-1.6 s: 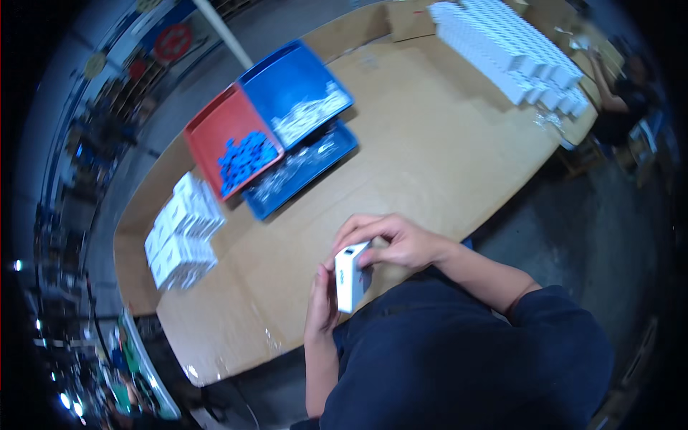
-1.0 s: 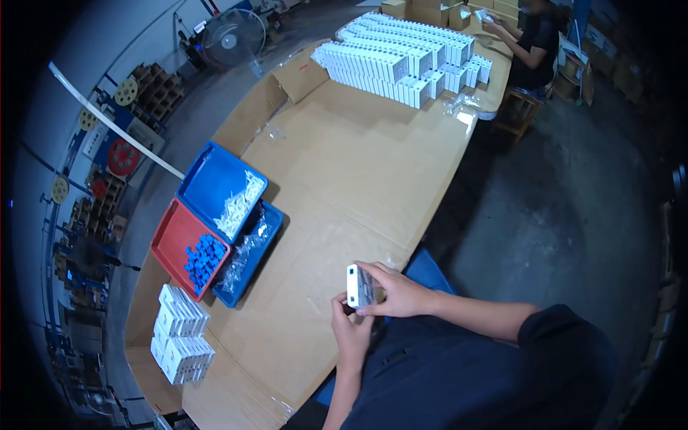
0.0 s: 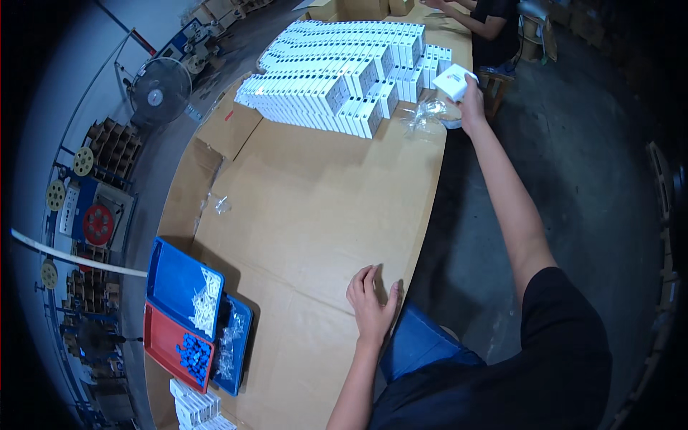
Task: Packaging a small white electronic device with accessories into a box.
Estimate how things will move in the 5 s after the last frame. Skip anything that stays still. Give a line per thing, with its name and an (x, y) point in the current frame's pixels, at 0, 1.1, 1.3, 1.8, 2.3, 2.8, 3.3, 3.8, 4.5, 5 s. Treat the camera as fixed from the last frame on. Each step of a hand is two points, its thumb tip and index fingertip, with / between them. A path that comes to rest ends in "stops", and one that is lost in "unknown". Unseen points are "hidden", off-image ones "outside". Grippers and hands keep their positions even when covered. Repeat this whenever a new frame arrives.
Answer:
white square plastic device box: (455, 82) (433, 40) (418, 49) hidden hidden hidden hidden hidden hidden hidden
white square device base: hidden hidden hidden hidden hidden (175, 401) (175, 372) (148, 386) (264, 408) (324, 406)
white square device cover: hidden hidden hidden hidden hidden (172, 400) (174, 372) (144, 384) (262, 406) (325, 406)
left hand: (399, 288)/(378, 269) (406, 285)/(377, 268) (398, 283)/(368, 270) (396, 276)/(376, 265) (305, 396)/(297, 393) outside outside outside outside (329, 406)/(302, 392)
right hand: (466, 75)/(456, 75) (438, 31)/(440, 37) (430, 52)/(432, 52) (428, 238)/(421, 233) (365, 335)/(353, 331) (170, 388)/(166, 379) (176, 379)/(172, 363) (151, 388)/(137, 367) (254, 398)/(256, 392) (328, 395)/(324, 384)

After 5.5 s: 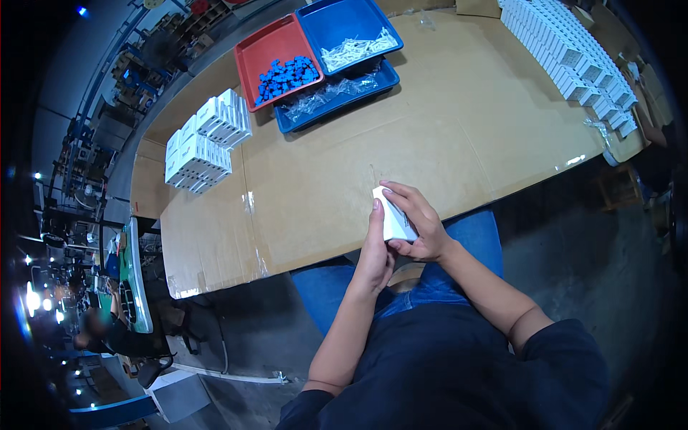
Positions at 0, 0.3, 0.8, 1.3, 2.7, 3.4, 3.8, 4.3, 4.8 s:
white square device base: (389, 216) (387, 217) (385, 218) (379, 218) (360, 213) (362, 222) (363, 232) (359, 233) (373, 238)
white square device cover: (397, 214) (394, 215) (392, 216) (388, 215) (366, 210) (370, 217) (370, 226) (368, 227) (381, 236)
left hand: (375, 202)/(401, 203) (376, 204)/(401, 201) (370, 207)/(397, 203) (366, 209)/(392, 203) (363, 219)/(343, 187) (384, 246)/(342, 191) (365, 258)/(347, 202) (363, 260)/(339, 200) (345, 218)/(379, 208)
right hand: (388, 245)/(387, 193) (386, 247)/(384, 196) (387, 248)/(383, 200) (387, 247)/(380, 198) (383, 228)/(370, 203) (368, 230)/(366, 202) (368, 242)/(367, 210) (372, 235)/(363, 211) (385, 263)/(371, 217)

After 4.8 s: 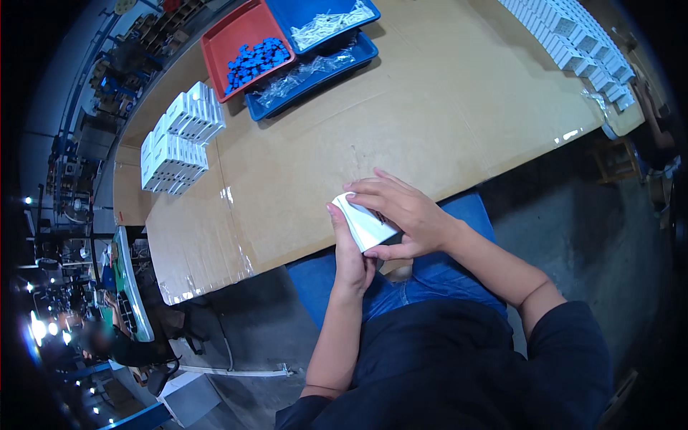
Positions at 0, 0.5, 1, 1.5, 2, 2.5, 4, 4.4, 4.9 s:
white square device base: (358, 225) (361, 227) (348, 202) (339, 199) (341, 205) (336, 198) (333, 202) (328, 220) (325, 242)
white square device cover: (367, 221) (370, 224) (354, 198) (348, 196) (350, 199) (343, 192) (327, 207) (333, 215) (330, 232)
left hand: (325, 205)/(363, 189) (333, 205)/(368, 190) (354, 197)/(355, 185) (326, 187)/(349, 179) (328, 192)/(353, 185) (329, 192)/(315, 169) (335, 222)/(304, 180) (345, 239)/(311, 189) (330, 285)/(308, 213)
right hand: (374, 252)/(353, 202) (374, 260)/(354, 201) (371, 184)/(352, 173) (366, 217)/(353, 188) (367, 220)/(357, 192) (369, 208)/(355, 178) (339, 199)/(334, 191) (332, 225)/(330, 192) (332, 246)/(326, 207)

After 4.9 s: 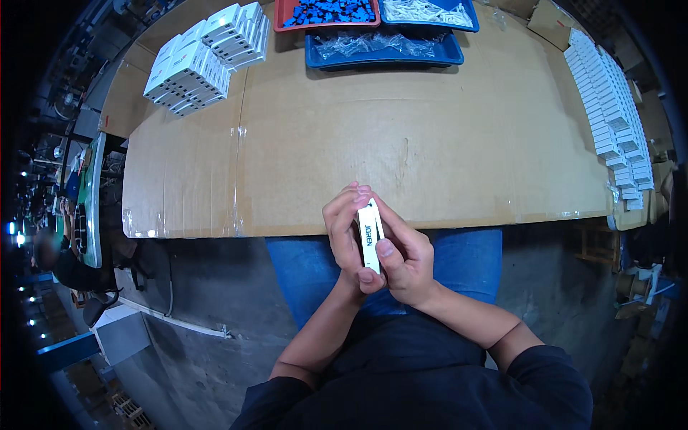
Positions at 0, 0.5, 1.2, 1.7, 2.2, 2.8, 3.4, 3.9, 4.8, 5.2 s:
white square device base: (369, 235) (362, 239) (399, 220) (406, 196) (368, 190) (377, 196) (386, 195) (368, 202) (377, 213) (367, 227)
white square device cover: (378, 227) (374, 228) (408, 219) (415, 194) (379, 188) (388, 192) (393, 190) (375, 199) (369, 214) (375, 223)
left hand: (369, 289)/(357, 195) (371, 284)/(352, 197) (378, 196)/(413, 194) (385, 203)/(397, 184) (364, 186)/(382, 183) (377, 191)/(393, 191) (403, 224)/(370, 161) (356, 221)/(353, 161) (403, 244)/(362, 170) (370, 251)/(357, 187)
right hand: (376, 243)/(375, 196) (376, 243)/(368, 199) (395, 255)/(401, 188) (423, 224)/(410, 172) (392, 220)/(389, 182) (397, 218)/(396, 187) (397, 205)/(389, 184) (379, 240)/(385, 195) (384, 219)/(377, 190) (374, 230)/(373, 191)

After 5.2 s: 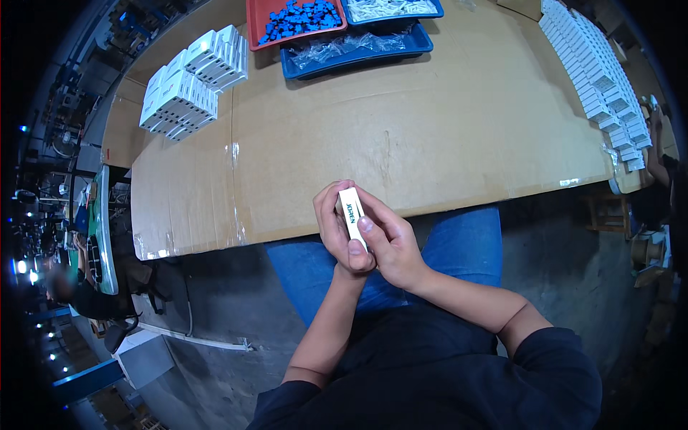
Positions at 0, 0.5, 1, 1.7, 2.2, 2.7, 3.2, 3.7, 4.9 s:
white square device base: (353, 218) (349, 209) (368, 212) (382, 200) (359, 195) (360, 199) (348, 196) (376, 200) (358, 203)
white square device cover: (360, 214) (361, 206) (377, 209) (393, 198) (370, 193) (369, 196) (357, 191) (382, 196) (369, 196)
left hand: (355, 239)/(340, 183) (355, 234)/(329, 174) (333, 189)/(374, 175) (351, 188)/(392, 181) (347, 193)/(376, 177) (356, 197)/(375, 190) (342, 190)/(360, 181) (396, 223)/(355, 159) (352, 213)/(346, 161)
right hand: (359, 220)/(356, 184) (366, 208)/(353, 184) (377, 247)/(364, 186) (386, 230)/(382, 174) (386, 228)/(377, 184) (384, 222)/(379, 191) (383, 208)/(372, 184) (387, 208)/(380, 179) (378, 227)/(376, 191)

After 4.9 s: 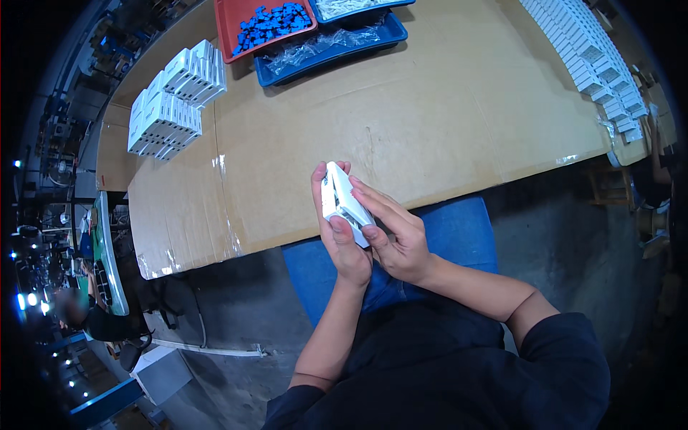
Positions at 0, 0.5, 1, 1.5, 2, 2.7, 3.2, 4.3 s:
white square device base: (340, 207) (355, 204) (359, 214) (352, 196) (374, 219) (337, 177) (333, 164) (323, 141)
white square device cover: (349, 199) (349, 207) (371, 206) (362, 194) (382, 215) (404, 138) (383, 150) (375, 133)
left hand: (331, 220)/(325, 165) (379, 229)/(328, 170) (359, 239)/(339, 177) (323, 211)/(335, 165) (338, 190)/(380, 186) (314, 178)/(324, 153) (347, 190)/(323, 158) (330, 157)/(303, 137)
right hand: (363, 229)/(357, 193) (358, 211)/(351, 186) (365, 220)/(360, 185) (374, 221)/(369, 170) (376, 253)/(357, 199) (399, 158)/(405, 131) (388, 189)/(391, 161) (368, 31)/(370, 29)

